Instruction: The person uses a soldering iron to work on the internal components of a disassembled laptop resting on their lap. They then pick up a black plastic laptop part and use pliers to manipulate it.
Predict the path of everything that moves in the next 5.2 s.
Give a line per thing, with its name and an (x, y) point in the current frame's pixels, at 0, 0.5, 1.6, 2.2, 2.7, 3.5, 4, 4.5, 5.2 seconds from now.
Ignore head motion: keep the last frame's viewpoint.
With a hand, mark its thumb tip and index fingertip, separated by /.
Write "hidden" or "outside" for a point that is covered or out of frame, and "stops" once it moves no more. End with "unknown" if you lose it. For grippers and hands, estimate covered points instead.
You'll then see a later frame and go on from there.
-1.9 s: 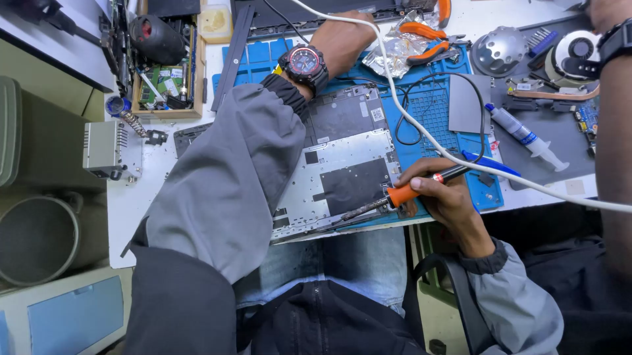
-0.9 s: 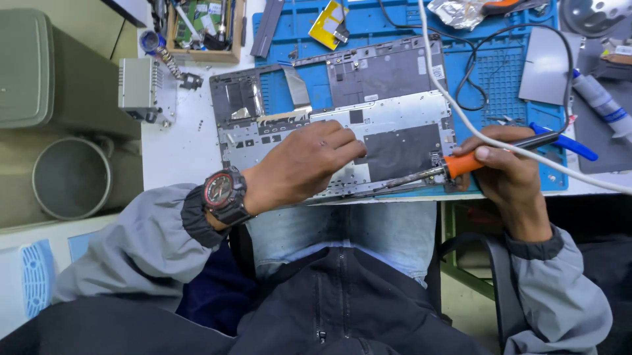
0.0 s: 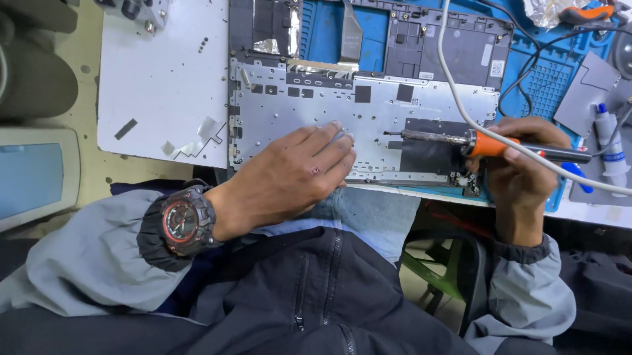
orange and black soldering iron: (484, 145) (597, 216) (609, 186) (617, 191) (515, 178) (470, 168) (466, 166) (467, 166) (463, 161)
laptop top case with metal keyboard plate: (363, 94) (349, 91) (347, 89) (347, 89) (345, 97) (340, 106) stops
left hand: (336, 168)/(348, 152) (340, 182)/(348, 151) (337, 179)/(348, 152) (340, 179)/(349, 151) (338, 180)/(344, 152) (338, 169)/(352, 163) (338, 170)/(347, 167) stops
right hand: (504, 155)/(494, 131) outside/(614, 211) outside outside (548, 172)/(530, 169) (496, 157)/(481, 157) (485, 159)/(480, 159) (493, 153)/(485, 157) (486, 143)/(475, 151)

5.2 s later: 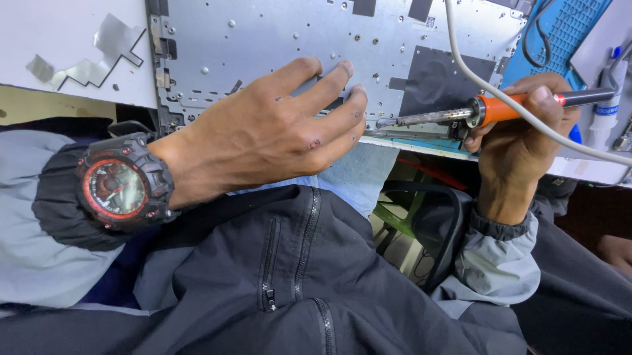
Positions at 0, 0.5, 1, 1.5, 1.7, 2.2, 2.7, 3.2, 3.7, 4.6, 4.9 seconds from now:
orange and black soldering iron: (494, 109) (495, 112) (498, 116) (495, 113) (495, 112) (499, 114) (514, 125) (538, 113) (560, 111) (535, 132) (509, 134)
laptop top case with metal keyboard plate: (338, 25) (337, 28) (336, 26) (339, 28) (340, 30) (342, 31) (363, 8) outside outside outside outside
left hand: (340, 113)/(350, 110) (344, 113)/(347, 109) (342, 112)/(351, 109) (343, 109)/(349, 107) (344, 108)/(349, 106) (344, 110)/(353, 104) (347, 103)/(359, 106) (356, 91)/(349, 99) (373, 114)/(361, 108) (365, 47)/(386, 32) (352, 47)/(379, 33)
right hand: (533, 87)/(509, 97) (530, 94)/(511, 101) (537, 106)/(514, 103) (529, 103)/(510, 102) (528, 99)/(511, 102) (532, 100)/(512, 103) (558, 114)/(529, 110) (588, 101)/(550, 102) (617, 97)/(578, 100) (578, 127)/(551, 119) (550, 130)/(528, 122)

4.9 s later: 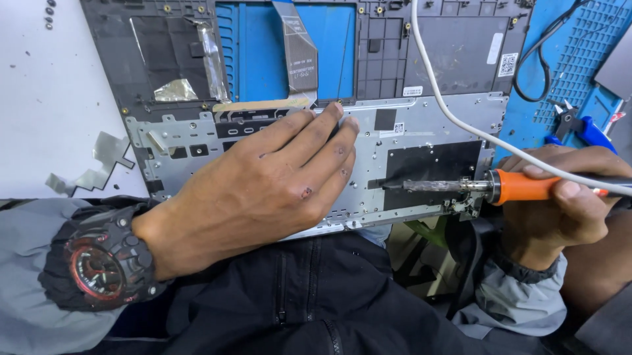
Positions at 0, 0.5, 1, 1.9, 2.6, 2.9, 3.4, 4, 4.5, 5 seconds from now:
orange and black soldering iron: (513, 186) (499, 201) (518, 193) (501, 189) (517, 185) (522, 169) (510, 165) (518, 123) (503, 117) (498, 116)
laptop top case with metal keyboard plate: (316, 113) (313, 118) (311, 119) (308, 119) (308, 119) (307, 119) (306, 120) (307, 116) (299, 101) (300, 95)
left hand: (325, 158)/(347, 141) (327, 158)/(342, 142) (327, 158)/(339, 142) (326, 156)/(334, 142) (327, 156)/(334, 141) (324, 155)/(335, 139) (322, 160)/(335, 140) (320, 163)/(338, 139) (331, 177)/(337, 122) (329, 171)/(339, 117)
right hand: (558, 186)/(535, 174) (535, 207)/(518, 186) (560, 200)/(538, 179) (548, 177)/(532, 174) (569, 185)/(545, 174) (587, 178)/(553, 154) (574, 171)/(549, 158) (577, 125)/(543, 110) (554, 112)/(534, 110) (544, 112)/(522, 109)

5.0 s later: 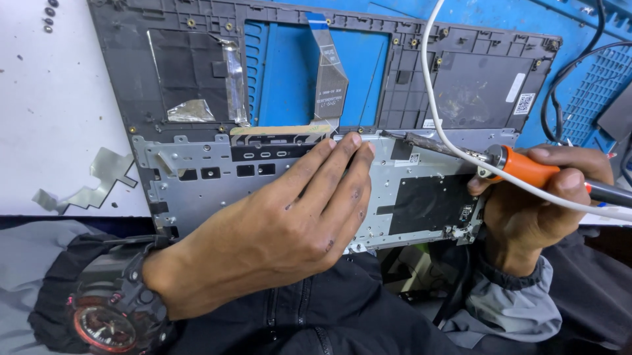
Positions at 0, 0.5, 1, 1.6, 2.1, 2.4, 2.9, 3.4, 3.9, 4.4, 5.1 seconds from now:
orange and black soldering iron: (515, 166) (532, 172) (503, 176) (506, 173) (507, 172) (511, 171) (507, 171) (512, 171) (529, 171) (513, 186) (501, 184)
laptop top case with metal keyboard plate: (333, 136) (333, 138) (317, 136) (319, 134) (319, 134) (320, 134) (319, 134) (320, 132) (319, 133) stops
left hand: (357, 216)/(370, 162) (358, 215)/(370, 161) (351, 217)/(360, 160) (349, 212)/(361, 160) (347, 210)/(357, 158) (349, 209)/(362, 158) (347, 210)/(357, 156) (349, 208)/(360, 163) (346, 206)/(358, 160) (346, 211)/(357, 161) (344, 217)/(360, 166)
right hand: (564, 174)/(537, 160) (575, 182)/(549, 160) (534, 198)/(524, 168) (535, 193)/(528, 168) (537, 193)/(527, 165) (543, 193)/(531, 167) (541, 193)/(525, 165) (544, 194)/(533, 165) (584, 202)/(554, 164) (534, 189)/(527, 188) (520, 198)/(521, 179)

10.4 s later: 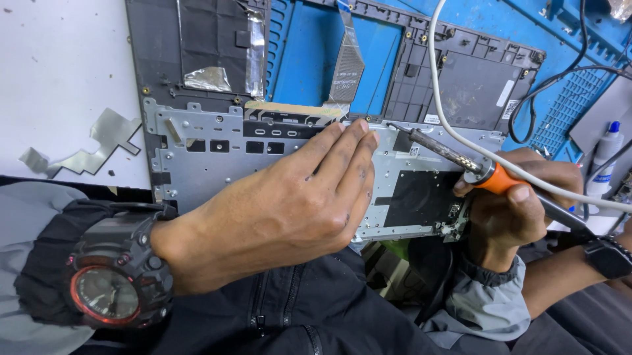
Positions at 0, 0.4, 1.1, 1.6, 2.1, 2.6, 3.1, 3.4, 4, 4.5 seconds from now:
orange and black soldering iron: (496, 177) (495, 177) (493, 176) (496, 177) (494, 177) (510, 175) (505, 174) (502, 170) (535, 182) (560, 188)
laptop top case with metal keyboard plate: (340, 120) (340, 119) (339, 119) (338, 118) (339, 119) (338, 117) (345, 118) (343, 121) (350, 127) (357, 150)
left hand: (355, 194)/(370, 152) (355, 191)/(370, 153) (356, 188)/(370, 147) (357, 190)/(369, 148) (357, 193)/(369, 151) (357, 190)/(369, 147) (357, 195)/(375, 153) (360, 194)/(370, 155) (356, 188)/(372, 168) (386, 182)/(419, 156)
right hand: (514, 186)/(517, 178) (515, 186)/(519, 179) (512, 185)/(516, 176) (515, 184)/(515, 178) (514, 186)/(518, 177) (557, 193)/(537, 163) (516, 182)/(526, 168) (516, 180)/(520, 161) (548, 190)/(553, 174) (577, 199)/(566, 181)

